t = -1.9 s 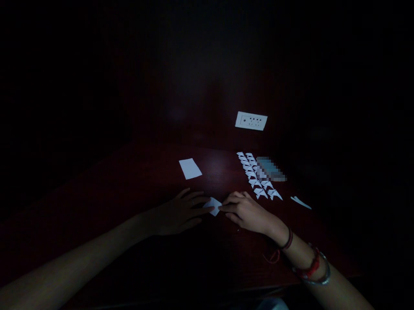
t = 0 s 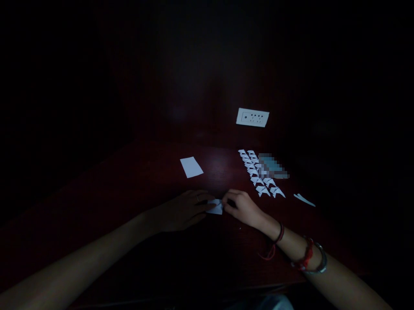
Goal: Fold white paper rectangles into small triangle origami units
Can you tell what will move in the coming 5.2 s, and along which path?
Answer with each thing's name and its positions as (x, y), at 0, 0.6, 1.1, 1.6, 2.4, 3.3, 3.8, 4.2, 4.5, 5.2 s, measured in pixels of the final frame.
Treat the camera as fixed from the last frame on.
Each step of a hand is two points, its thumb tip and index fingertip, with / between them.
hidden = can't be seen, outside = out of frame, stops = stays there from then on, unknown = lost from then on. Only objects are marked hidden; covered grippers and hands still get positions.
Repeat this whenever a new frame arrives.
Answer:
right hand: (225, 204)/(223, 207) (226, 201)/(224, 204) (225, 200)/(223, 200) (227, 211)/(221, 211) (230, 210)/(220, 209) (232, 199)/(224, 201) (228, 202)/(223, 191) (225, 203)/(222, 197) (226, 204)/(224, 204) (231, 208)/(225, 212)

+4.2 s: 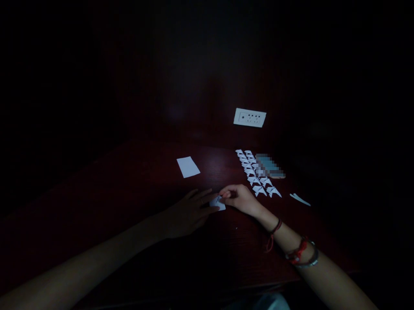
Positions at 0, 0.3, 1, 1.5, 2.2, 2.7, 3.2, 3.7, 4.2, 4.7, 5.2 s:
right hand: (222, 201)/(218, 196) (223, 202)/(221, 203) (227, 207)/(222, 210) (227, 207)/(221, 207) (228, 203)/(222, 200) (225, 209)/(219, 207) (225, 210)/(221, 208) (226, 206)/(220, 205) (226, 201)/(223, 205) (225, 198)/(222, 200) (223, 197)/(222, 198)

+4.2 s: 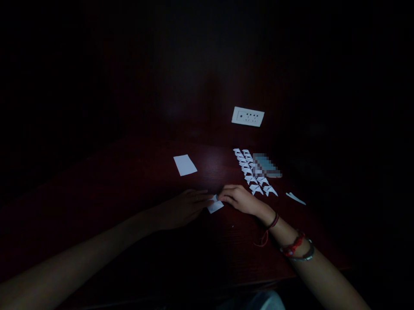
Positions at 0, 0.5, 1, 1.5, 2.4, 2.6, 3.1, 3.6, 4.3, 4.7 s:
small folded white paper: (215, 204) (216, 204) (216, 203) (208, 204) (208, 198) (209, 197) (211, 198) stops
left hand: (201, 210)/(215, 201) (201, 209)/(216, 202) (199, 209)/(216, 202) (192, 204)/(213, 201) (196, 204)/(210, 198) (200, 209)/(210, 201) (201, 210)/(212, 201) (199, 211)/(215, 204) (202, 209)/(212, 202) (202, 208)/(214, 200)
right hand: (222, 198)/(218, 202) (221, 195)/(218, 198) (219, 194)/(218, 195) (221, 205)/(211, 206) (219, 201)/(215, 202) (217, 203)/(217, 202) (217, 197)/(215, 191) (217, 198)/(216, 197) (221, 203)/(215, 208) (223, 201)/(214, 203)

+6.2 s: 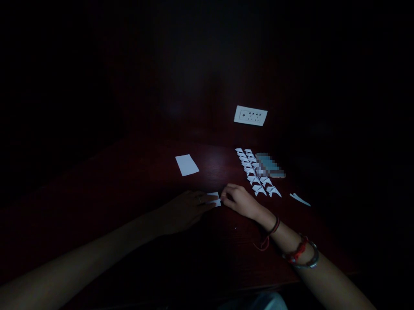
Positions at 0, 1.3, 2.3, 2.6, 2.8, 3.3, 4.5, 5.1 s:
left hand: (202, 213)/(218, 205) (200, 214)/(217, 205) (199, 211)/(214, 204) (200, 213)/(216, 208) (199, 214)/(216, 209) (198, 215)/(216, 209) (198, 199)/(211, 193) (204, 210)/(216, 204)
right hand: (224, 199)/(223, 201) (230, 203)/(224, 203) (222, 203)/(217, 205) (222, 205)/(217, 207) (221, 206)/(218, 208) (224, 205)/(216, 205) (230, 199)/(218, 196) (219, 208)/(215, 205)

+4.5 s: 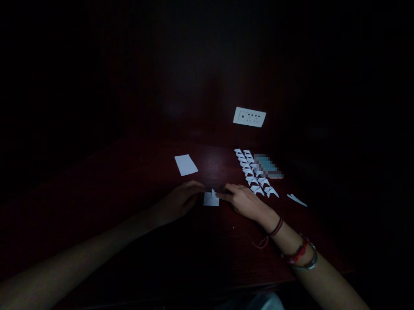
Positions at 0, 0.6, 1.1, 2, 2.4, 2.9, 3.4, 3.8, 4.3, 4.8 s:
left hand: (197, 197)/(210, 192) (202, 209)/(214, 202) (205, 213)/(215, 204) (204, 215)/(216, 207) (205, 213)/(217, 206) (203, 213)/(217, 206) stops
right hand: (228, 198)/(217, 195) (217, 207)/(214, 204) (219, 203)/(217, 205) (221, 199)/(220, 202) (220, 200)/(220, 202) (223, 205)/(217, 204) (226, 203)/(219, 204) (219, 205)/(217, 202) stops

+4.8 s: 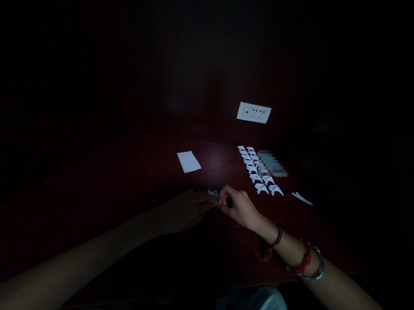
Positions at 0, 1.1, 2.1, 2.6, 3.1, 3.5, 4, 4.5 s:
small folded white paper: (213, 197) (213, 201) (212, 196) (216, 199) (220, 203) stops
left hand: (203, 212)/(218, 204) (198, 212)/(215, 204) (204, 197)/(214, 186) (202, 188)/(209, 178) (208, 225)/(221, 209) (208, 218)/(221, 209) (207, 218)/(221, 208) (205, 216)/(219, 209)
right hand: (223, 206)/(221, 202) (226, 213)/(223, 215) (222, 201)/(215, 189) (222, 196)/(219, 182) (228, 199)/(221, 194) (226, 213)/(221, 210) (226, 205)/(223, 208) (227, 206)/(220, 208)

